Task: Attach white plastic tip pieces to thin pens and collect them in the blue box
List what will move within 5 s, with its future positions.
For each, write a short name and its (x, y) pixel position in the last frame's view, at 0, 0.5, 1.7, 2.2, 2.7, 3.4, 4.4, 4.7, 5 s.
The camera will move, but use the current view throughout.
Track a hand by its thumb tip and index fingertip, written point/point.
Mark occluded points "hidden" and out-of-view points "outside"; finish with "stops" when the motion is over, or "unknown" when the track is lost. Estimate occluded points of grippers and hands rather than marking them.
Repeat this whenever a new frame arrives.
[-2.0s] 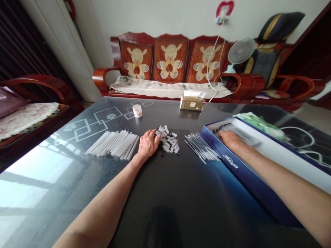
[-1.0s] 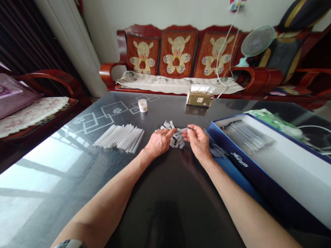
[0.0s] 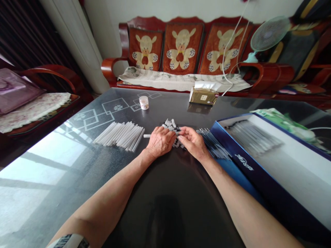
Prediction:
thin white pen: (162, 135) (162, 135) (162, 135) (159, 135) (161, 135) (155, 134) (161, 128) (186, 133) (188, 137)
left hand: (177, 137)/(173, 137) (177, 137)/(174, 137) (177, 138)/(173, 138) (176, 137)/(172, 136) (176, 137)/(173, 136) (174, 135)/(171, 135) (173, 135)/(178, 134) (186, 148)/(191, 153) (183, 143)/(192, 141)
right hand: (180, 136)/(179, 131) (179, 137)/(180, 131) (181, 135)/(180, 136) (184, 136)/(182, 135) (181, 138)/(179, 135) (195, 129)/(195, 127) (202, 134)/(200, 132) (196, 129)/(191, 129) (201, 126)/(200, 127)

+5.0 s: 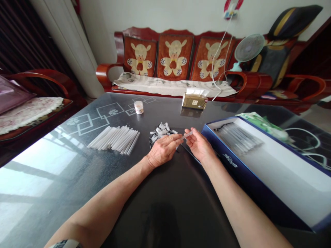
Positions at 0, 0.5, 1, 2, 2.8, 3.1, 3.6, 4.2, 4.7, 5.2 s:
thin white pen: (180, 139) (172, 139) (171, 139) hidden (110, 131) hidden hidden hidden hidden hidden
left hand: (176, 145)/(183, 142) (175, 141)/(173, 141) (176, 142)/(173, 145) (158, 131)/(158, 133) (115, 131)/(114, 130) (149, 131)/(149, 130) (154, 132)/(153, 131) (153, 131)/(153, 131) (153, 131)/(153, 131) (157, 131)/(157, 128)
right hand: (192, 128)/(191, 130) (182, 134)/(182, 130) (180, 133)/(180, 134) (168, 152)/(167, 150) (169, 149)/(168, 149) (169, 149)/(168, 150) (169, 148)/(167, 148) (217, 143)/(217, 134) (217, 137)/(220, 138) (211, 122)/(223, 105)

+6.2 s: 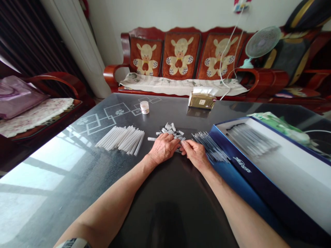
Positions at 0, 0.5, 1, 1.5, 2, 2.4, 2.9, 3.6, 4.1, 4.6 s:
thin white pen: (166, 140) (165, 140) (165, 140) (165, 140) (165, 140) (165, 140) (165, 140) (164, 140) (160, 140) (162, 134)
left hand: (180, 145)/(178, 143) (178, 144)/(176, 142) (178, 143)/(176, 142) (178, 143)/(175, 143) (178, 143)/(176, 143) (178, 143)/(176, 142) (177, 144)/(175, 143) (177, 144)/(175, 143) (175, 141)/(172, 140) (175, 138)/(176, 135)
right hand: (182, 142)/(180, 146) (179, 144)/(178, 141) (182, 141)/(180, 143) (180, 145)/(181, 139) (180, 145)/(180, 140) (182, 144)/(179, 143) (181, 144)/(180, 142) (181, 144)/(181, 140) (181, 148)/(178, 145) (199, 135)/(197, 133)

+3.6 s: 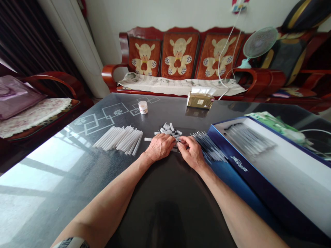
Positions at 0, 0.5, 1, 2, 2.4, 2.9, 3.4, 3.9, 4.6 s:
thin white pen: (162, 140) (158, 139) (160, 133) (157, 137) (154, 136) (158, 130) (179, 137) (179, 139) (176, 139)
left hand: (175, 143)/(173, 142) (173, 140)/(170, 140) (173, 138)/(174, 135) (174, 141)/(172, 140) (168, 137)/(170, 132) (167, 138)/(173, 134) (179, 142)/(184, 138) (180, 143)/(180, 144) (181, 143)/(178, 141)
right hand: (179, 143)/(179, 139) (179, 147)/(177, 144) (197, 135)/(195, 132) (180, 144)/(175, 139) (197, 143)/(196, 142) (197, 144)/(197, 146) (194, 132)/(191, 131) (189, 135)/(189, 131) (187, 135)/(186, 137)

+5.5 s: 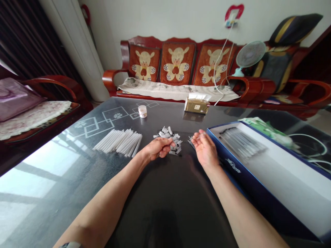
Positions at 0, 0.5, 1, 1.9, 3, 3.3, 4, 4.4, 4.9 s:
thin white pen: (164, 143) (160, 142) (138, 128) hidden hidden hidden hidden hidden hidden
thin white pen: hidden hidden hidden hidden hidden (189, 144) (160, 144) stops
left hand: (174, 138)/(173, 145) (169, 134)/(171, 138) (143, 126)/(144, 126) (153, 135)/(153, 138) (155, 136)/(156, 139) (160, 138)/(161, 135) (172, 146)/(171, 142) (171, 146)/(168, 145) (171, 146)/(168, 146)
right hand: (197, 133)/(196, 131) (181, 146)/(180, 144) (178, 146)/(179, 144) (181, 144)/(179, 146) unknown

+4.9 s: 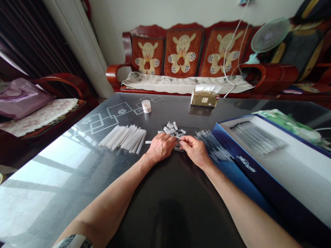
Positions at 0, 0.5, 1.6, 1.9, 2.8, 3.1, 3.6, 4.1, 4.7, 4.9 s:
right hand: (180, 142)/(179, 141) (181, 142)/(179, 141) (181, 143)/(180, 140) (183, 141)/(181, 141) (181, 144)/(179, 140) (190, 141)/(188, 139) (191, 148)/(189, 141) (185, 142)/(183, 142) (185, 143)/(182, 136) (184, 143)/(179, 143)

